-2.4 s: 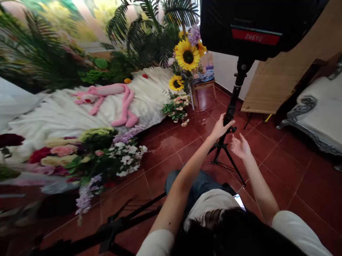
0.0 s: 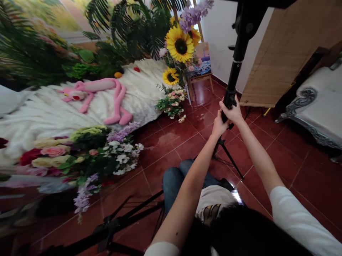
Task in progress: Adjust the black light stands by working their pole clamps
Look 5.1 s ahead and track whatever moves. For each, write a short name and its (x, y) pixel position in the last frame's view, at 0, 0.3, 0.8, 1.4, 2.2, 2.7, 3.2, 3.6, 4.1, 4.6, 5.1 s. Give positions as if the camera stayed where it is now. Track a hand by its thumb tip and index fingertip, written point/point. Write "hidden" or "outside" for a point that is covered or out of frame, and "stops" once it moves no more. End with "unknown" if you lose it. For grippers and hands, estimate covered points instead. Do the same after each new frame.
black light stand with ZHEYU light panel: (230, 92) (228, 100) (228, 98) (226, 93) (229, 93) (230, 93) (230, 94) (229, 94) (229, 97) (196, 166) (196, 166)
black light stand with lamp and dangling power cord: (102, 233) (102, 233) (102, 233) (102, 233) (102, 233) (102, 233) (102, 233) (102, 233) (102, 233) (102, 233) outside
left hand: (230, 119)/(225, 111) (230, 114)/(226, 112) (229, 113)/(226, 112) (228, 114)/(225, 114) (229, 114)/(225, 115) (229, 113)/(226, 114) (230, 114)/(227, 115) (229, 115)/(226, 115) (220, 127)/(219, 122) (91, 242)/(101, 237) outside
right hand: (219, 100)/(221, 96) (219, 83)/(222, 80) (219, 73)/(223, 71) (221, 63)/(226, 55) (231, 121)/(232, 122) (226, 128)/(232, 126) (231, 120)/(228, 132) (231, 119)/(230, 133) (234, 120)/(230, 133) (177, 144)/(181, 155) outside/(32, 238)

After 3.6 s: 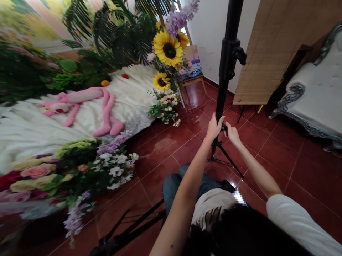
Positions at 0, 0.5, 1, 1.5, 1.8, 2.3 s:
black light stand with ZHEYU light panel: (222, 97) (222, 99) (194, 172) stops
left hand: (224, 117)/(221, 117) (216, 130)/(214, 125) outside unknown
right hand: (226, 121)/(226, 135) (229, 122)/(226, 135) (173, 152)/(178, 162) outside outside outside

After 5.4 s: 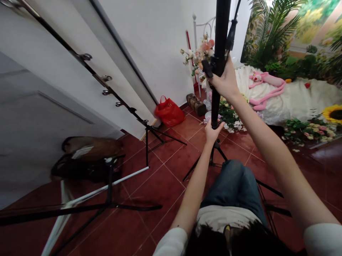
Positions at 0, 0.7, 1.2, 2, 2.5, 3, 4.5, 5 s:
black light stand with ZHEYU light panel: (278, 209) (278, 209) (278, 209) (278, 209) (278, 209) (278, 209) (278, 209) outside
black light stand with lamp and dangling power cord: (215, 105) (216, 103) (216, 103) (216, 104) (216, 104) (216, 106) (270, 164) (270, 164)
left hand: (224, 122)/(218, 120) (222, 124)/(216, 121) (221, 123)/(217, 121) (220, 122)/(212, 120) (220, 122)/(212, 120) (220, 122)/(211, 122) (303, 188)/(302, 187) outside
right hand: (199, 69)/(206, 56) (205, 112)/(208, 103) unknown

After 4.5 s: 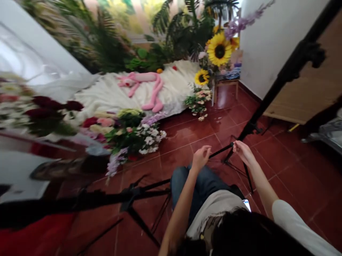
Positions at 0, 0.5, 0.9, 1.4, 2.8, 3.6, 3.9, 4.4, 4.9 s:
black light stand with ZHEYU light panel: (263, 108) (269, 96) (268, 98) (267, 97) (261, 108) (265, 105) (263, 106) stops
left hand: (209, 149)/(210, 147) (265, 110)/(262, 118) (262, 108)/(260, 119) (263, 108)/(260, 119) (263, 124)/(255, 124) (260, 125)/(254, 125) (260, 125)/(255, 125) (257, 122)/(255, 123) (256, 123)/(254, 125)
right hand: (236, 142)/(234, 144) (262, 130)/(261, 131) (261, 128)/(264, 130) (257, 126)/(261, 132) unknown

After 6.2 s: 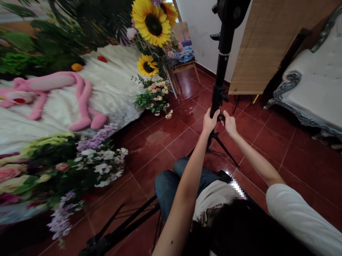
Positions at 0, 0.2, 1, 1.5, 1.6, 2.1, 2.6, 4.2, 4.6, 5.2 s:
black light stand with ZHEYU light panel: (218, 92) (218, 95) (149, 233) stops
left hand: (218, 110)/(217, 112) (202, 142)/(203, 142) outside unknown
right hand: (225, 108)/(224, 125) (227, 114)/(222, 128) outside outside outside outside unknown

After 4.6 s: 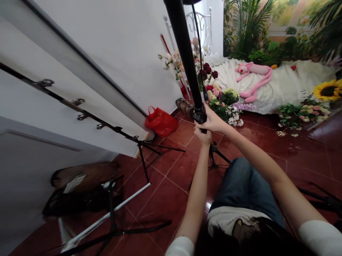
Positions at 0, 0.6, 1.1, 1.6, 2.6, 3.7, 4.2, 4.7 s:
black light stand with lamp and dangling power cord: (198, 105) (199, 102) (199, 99) (197, 97) (200, 97) (199, 97) (199, 101) (194, 99)
left hand: (209, 124)/(204, 120) (207, 122)/(206, 123) (205, 122)/(207, 124) (205, 121)/(207, 123) (205, 122)/(207, 124) (205, 122)/(207, 124) (205, 122)/(207, 123) (206, 129)/(199, 126)

